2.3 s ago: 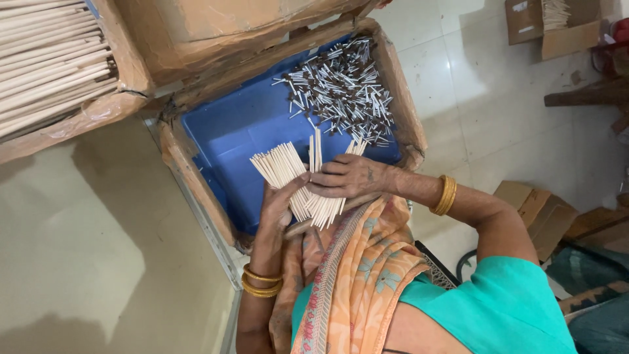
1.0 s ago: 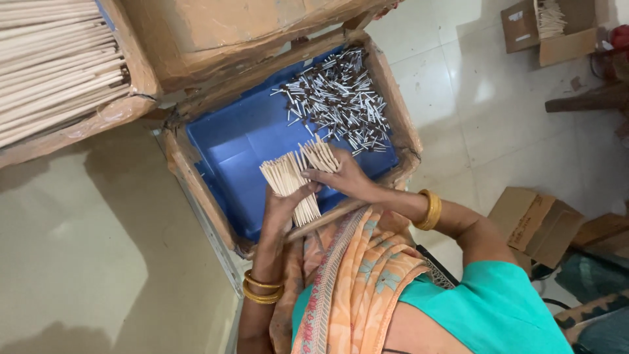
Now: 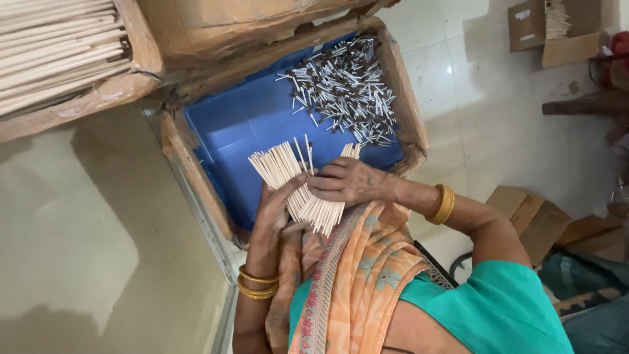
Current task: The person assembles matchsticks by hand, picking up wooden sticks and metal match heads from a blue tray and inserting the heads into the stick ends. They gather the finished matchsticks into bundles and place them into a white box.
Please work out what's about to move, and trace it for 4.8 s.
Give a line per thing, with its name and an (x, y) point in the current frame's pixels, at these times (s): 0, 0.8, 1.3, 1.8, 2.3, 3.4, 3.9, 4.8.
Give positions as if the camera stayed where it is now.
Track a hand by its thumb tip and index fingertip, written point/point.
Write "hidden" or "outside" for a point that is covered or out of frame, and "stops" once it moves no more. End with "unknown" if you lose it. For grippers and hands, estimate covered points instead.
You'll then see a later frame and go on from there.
bundle of wooden sticks: (332, 192) (332, 193) (336, 144) (324, 169) (338, 153) (333, 166) (322, 160) (328, 188)
left hand: (302, 178)/(300, 165) (303, 175)/(297, 164) (307, 176)/(300, 164) (304, 176)/(301, 167) (295, 173)/(295, 165) (301, 174)/(299, 166) (305, 180)/(300, 166) (297, 194)/(297, 164)
right hand: (331, 194)/(314, 189) (325, 193)/(310, 190) (318, 157)/(316, 148) (312, 181)/(313, 161) (335, 171)/(329, 152) (325, 183)/(320, 167) (312, 177)/(312, 160) (326, 190)/(302, 186)

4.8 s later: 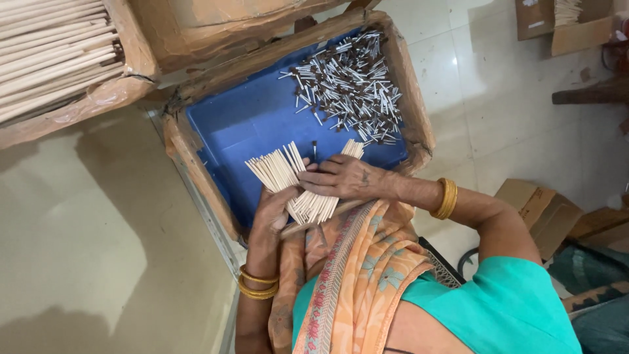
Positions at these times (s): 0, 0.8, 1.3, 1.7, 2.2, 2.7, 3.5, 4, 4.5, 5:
bundle of wooden sticks: (329, 185) (313, 159) (335, 156) (329, 187) (314, 157) (328, 179) (313, 156) (326, 154) (328, 188) (320, 149)
left hand: (299, 191)/(298, 161) (306, 186)/(301, 162) (301, 189)/(305, 164) (301, 192)/(302, 164) (306, 187)/(304, 166) (300, 187)/(301, 156) (307, 186)/(302, 162) (302, 183)/(307, 171) (303, 191)/(305, 169) (313, 189)/(306, 160)
right hand: (328, 187)/(303, 183) (304, 174)/(302, 159) (330, 181)/(322, 155) (330, 191)/(312, 187) (307, 175)/(303, 157) (328, 195)/(319, 166) (307, 174)/(305, 159) (317, 173)/(311, 161) (328, 191)/(307, 186) (311, 170)/(307, 156)

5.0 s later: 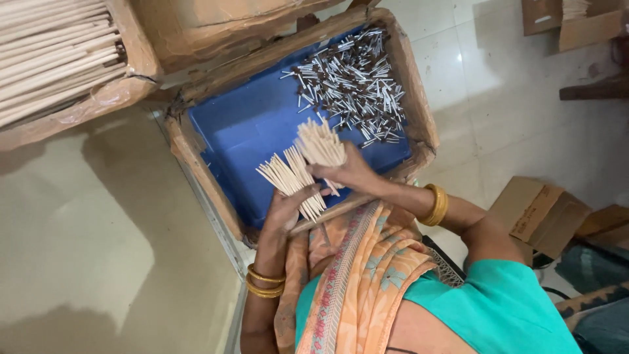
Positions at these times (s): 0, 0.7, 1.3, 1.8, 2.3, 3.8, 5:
bundle of wooden sticks: (321, 148) (334, 188) (324, 150) (335, 156) (331, 161) (333, 169) (354, 159)
left hand: (315, 189)/(308, 160) (311, 188)/(316, 160) (314, 189)/(310, 162) (306, 187)/(311, 162) (315, 193)/(311, 159) (309, 187)/(313, 163) (305, 177)/(310, 158)
right hand: (312, 170)/(309, 156) (332, 188)/(316, 182) (315, 171)/(312, 158) (322, 182)/(324, 147) (317, 178)/(315, 156) (325, 194)/(323, 162) (342, 179)/(340, 163)

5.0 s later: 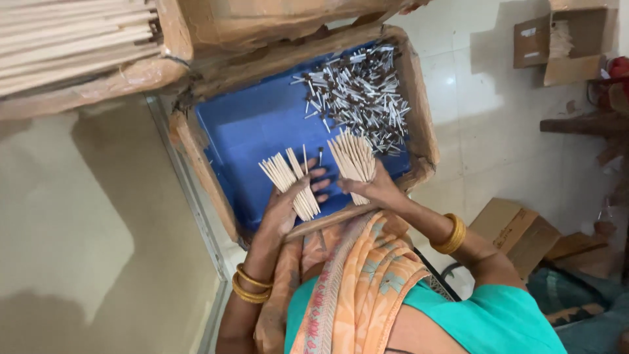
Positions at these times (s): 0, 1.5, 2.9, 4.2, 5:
bundle of wooden sticks: (354, 164) (357, 152) (334, 188) (342, 169) (335, 163)
left hand: (306, 178)/(311, 160) (318, 187)/(320, 154) (306, 194)/(316, 166) stops
right hand: (341, 183)/(340, 167) (334, 172)/(333, 149) (325, 205)/(325, 173) (339, 192)/(330, 159) (320, 187)/(318, 162)

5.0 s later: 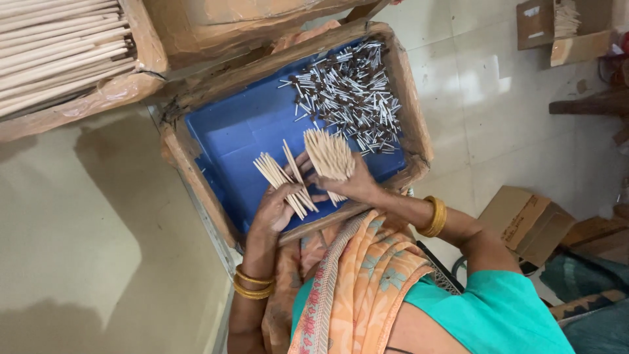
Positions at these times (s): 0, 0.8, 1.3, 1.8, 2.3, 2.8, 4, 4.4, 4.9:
bundle of wooden sticks: (286, 184) (281, 179) (286, 181) (288, 182) (299, 184) (292, 175) hidden hidden hidden
bundle of wooden sticks: (329, 159) (334, 167) (339, 171) (336, 194) (329, 156) (325, 202) (322, 86) outside outside
left hand: (300, 188)/(307, 155) (290, 175)/(288, 153) (297, 186)/(303, 158) (304, 187)/(312, 157) (312, 183)/(312, 155) (309, 196)/(319, 160) (307, 136)/(305, 110) (319, 5)/outside (325, 15)/outside
right hand: (316, 184)/(313, 160) (330, 189)/(328, 164) (334, 193)/(333, 162) (326, 191)/(330, 171) (317, 177)/(318, 149) (323, 199)/(315, 191) (314, 115)/(309, 84) (274, 11)/outside (267, 37)/outside

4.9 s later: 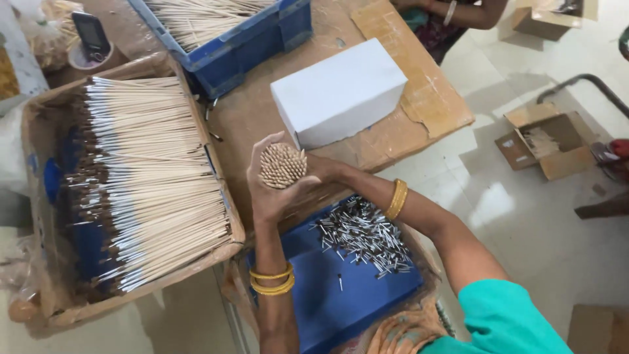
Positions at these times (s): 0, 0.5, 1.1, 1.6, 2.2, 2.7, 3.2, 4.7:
bundle of wooden sticks: (282, 165) (290, 173) (333, 214) (415, 150) (385, 134) (413, 115) (395, 72) (363, 71)
white cardboard box: (338, 92) (338, 92) (338, 92) (338, 92) (348, 87) (283, 50) (222, 56) (227, 57)
left hand: (318, 177)/(283, 137) (317, 172)/(273, 138) (317, 208)/(327, 187) (318, 139)/(276, 103) (321, 137)/(287, 89) (251, 107)/(250, 90) (198, 122)/(206, 100) (192, 124)/(199, 104)
right hand: (288, 188)/(263, 162) (293, 196)/(278, 167) (325, 258)/(316, 266) (390, 158)/(397, 156) (365, 123)/(376, 123) (400, 98)/(409, 98) (390, 48)/(402, 45) (344, 51)/(355, 52)

